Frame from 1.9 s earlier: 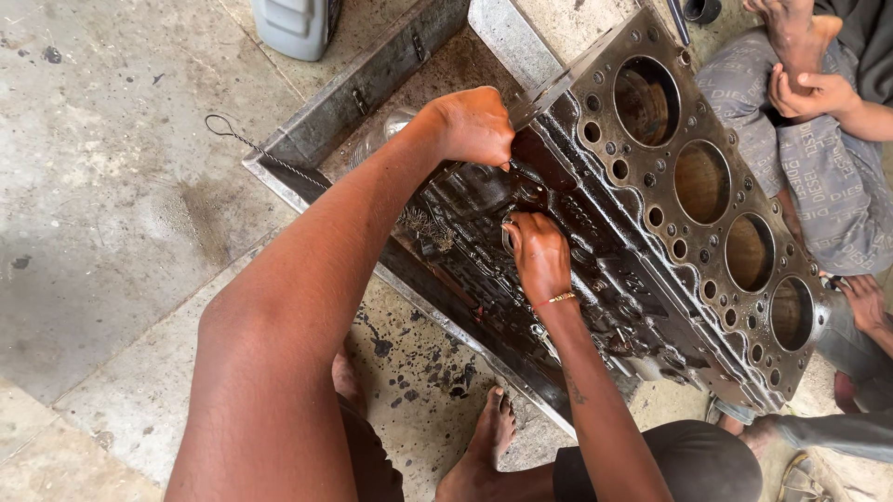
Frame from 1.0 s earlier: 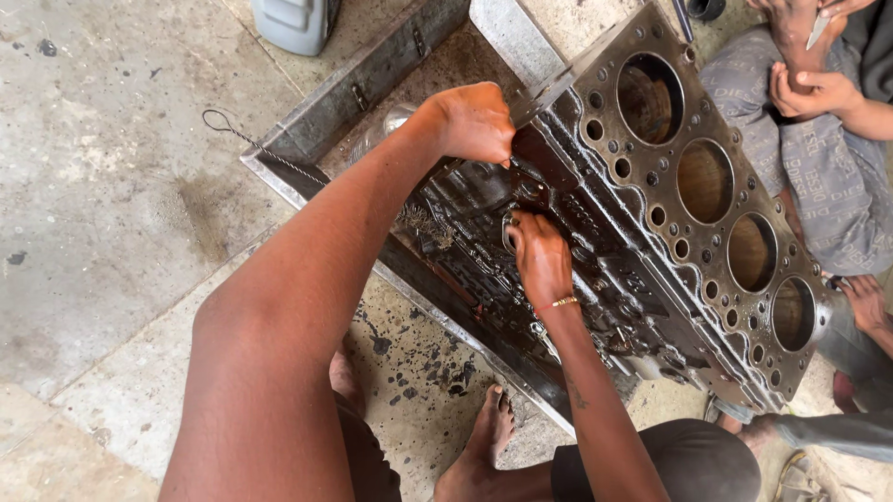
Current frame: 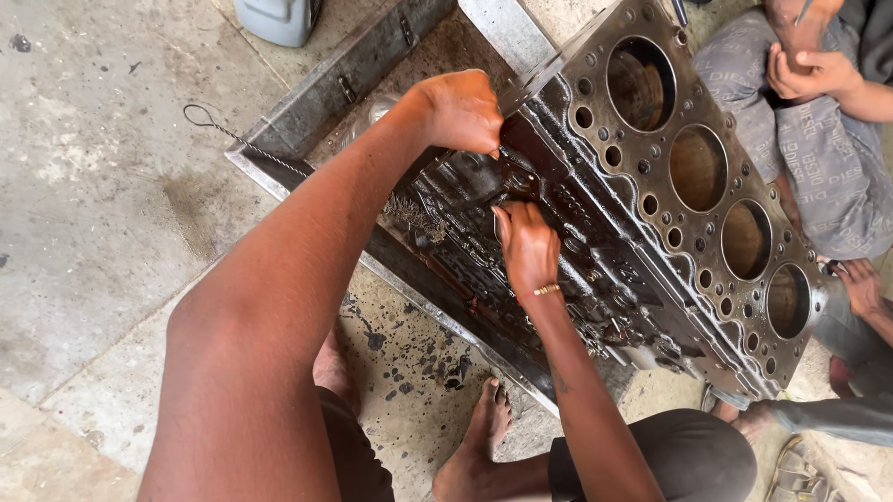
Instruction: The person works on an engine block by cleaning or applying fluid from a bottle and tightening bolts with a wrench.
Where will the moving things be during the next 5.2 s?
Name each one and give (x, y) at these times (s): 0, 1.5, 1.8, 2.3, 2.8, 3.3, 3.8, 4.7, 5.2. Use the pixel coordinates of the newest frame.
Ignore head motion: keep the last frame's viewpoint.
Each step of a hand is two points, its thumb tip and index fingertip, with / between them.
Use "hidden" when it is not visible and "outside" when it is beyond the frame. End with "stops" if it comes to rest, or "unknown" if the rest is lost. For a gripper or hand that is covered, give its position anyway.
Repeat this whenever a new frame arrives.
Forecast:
left hand: (484, 157)/(459, 140) (468, 138)/(457, 137) (463, 136)/(457, 139) (466, 143)/(457, 138) (473, 142)/(461, 139) (469, 137)/(460, 137) (477, 150)/(465, 145) (473, 136)/(454, 135) (477, 157)/(455, 135)
right hand: (495, 210)/(512, 212) (506, 227)/(512, 208) (498, 216)/(513, 222) (500, 228)/(518, 220) (536, 253)/(531, 238) (521, 243)/(541, 255) (528, 255)/(546, 247) (521, 253)/(545, 276) (536, 362)/(551, 335)

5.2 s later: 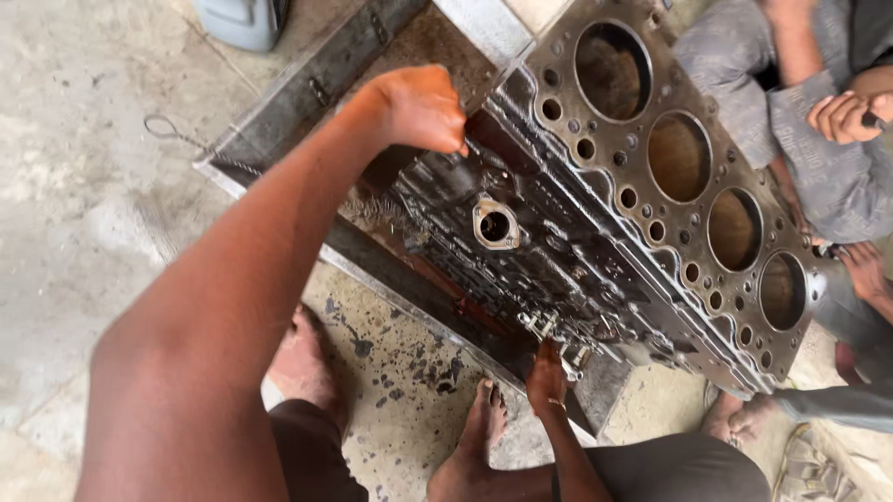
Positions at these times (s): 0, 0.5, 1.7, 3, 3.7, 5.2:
long silver ring wrench: hidden hidden (560, 292) (507, 273) (458, 278) (483, 273)
left hand: (447, 158)/(422, 137) (438, 156)/(403, 136) (555, 247)/(548, 258) (483, 222)/(489, 221) (491, 220)/(491, 219) (481, 219)/(487, 218)
right hand: (533, 359)/(546, 331) (534, 345)/(533, 338) (594, 343)/(586, 317) (542, 328)/(535, 331) (443, 347)/(437, 345) (504, 342)/(496, 333)

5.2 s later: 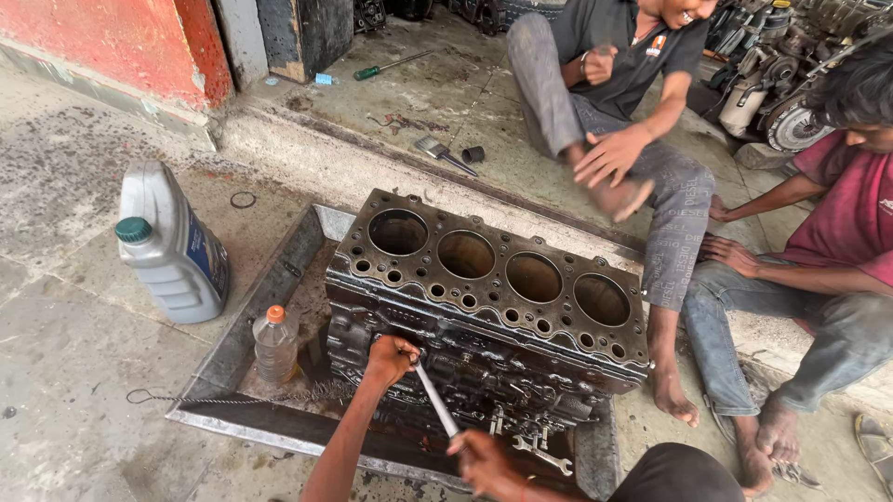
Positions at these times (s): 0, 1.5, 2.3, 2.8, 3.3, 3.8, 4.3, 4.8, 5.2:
long silver ring wrench: (437, 402) (457, 387) (422, 415) (452, 399) (456, 384) (466, 377) (419, 418) (408, 413) (446, 411)
right hand: (462, 451)/(454, 447) (495, 409)/(494, 419) (407, 461)/(402, 467) (486, 448)/(480, 455) (503, 414)/(494, 415) (517, 388)/(507, 389) (434, 483)/(431, 493) (401, 477)/(396, 481) (480, 458)/(475, 461)

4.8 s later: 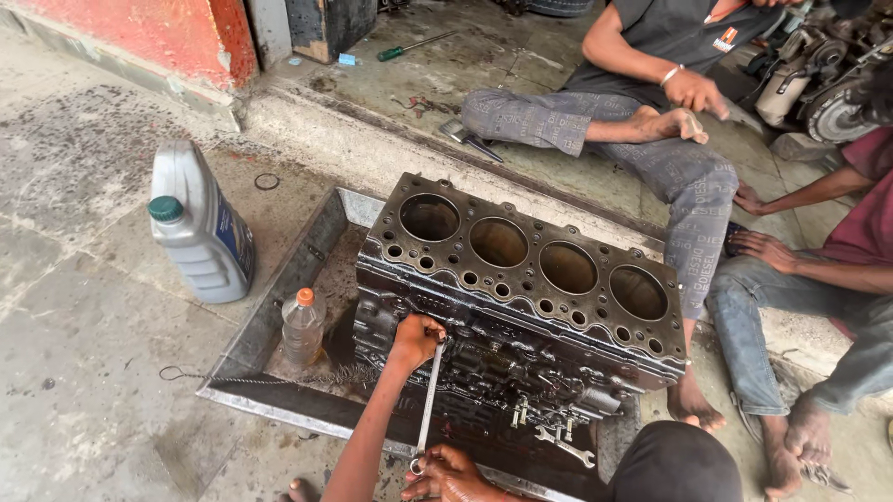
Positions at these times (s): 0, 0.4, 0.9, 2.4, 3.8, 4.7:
long silver ring wrench: (430, 397) (468, 398) (490, 355) (409, 395) (483, 354) (417, 394)
left hand: (442, 336)/(442, 337) (435, 340)/(436, 340) (432, 336)/(432, 335) (432, 333)/(434, 334) (425, 342)/(427, 333) (435, 335)/(439, 335)
right hand: (423, 461)/(417, 464) (501, 445)/(496, 448) (548, 369)/(545, 373) (410, 446)/(405, 455) (538, 366)/(531, 373) (391, 449)/(395, 453)

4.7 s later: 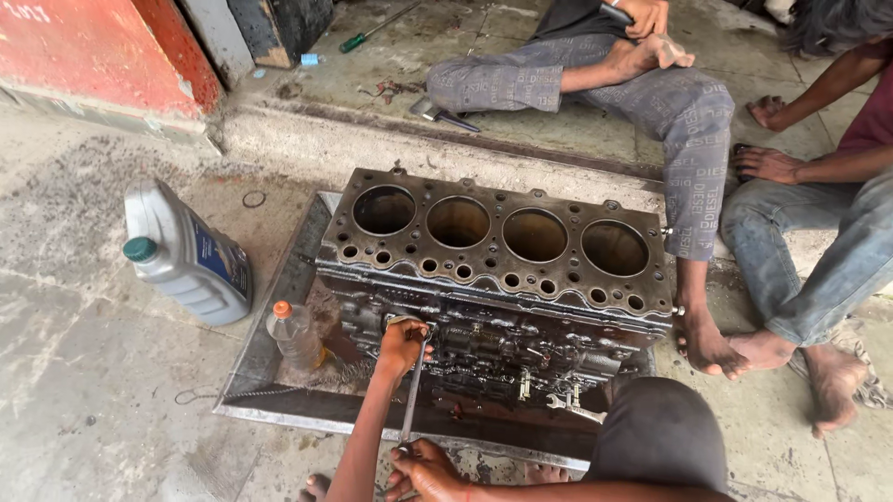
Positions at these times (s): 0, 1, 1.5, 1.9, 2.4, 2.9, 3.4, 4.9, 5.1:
long silver ring wrench: (413, 393) (478, 358) (479, 342) (474, 368) (399, 399) (424, 398) (476, 356) (444, 391) (462, 386)
right hand: (392, 453)/(399, 455) (533, 378)/(526, 377) (535, 341)/(529, 347) (515, 400)/(511, 397) (380, 462)/(383, 464) (430, 465)/(427, 463) (533, 365)/(527, 377) (458, 438)/(461, 453) (492, 411)/(494, 425)

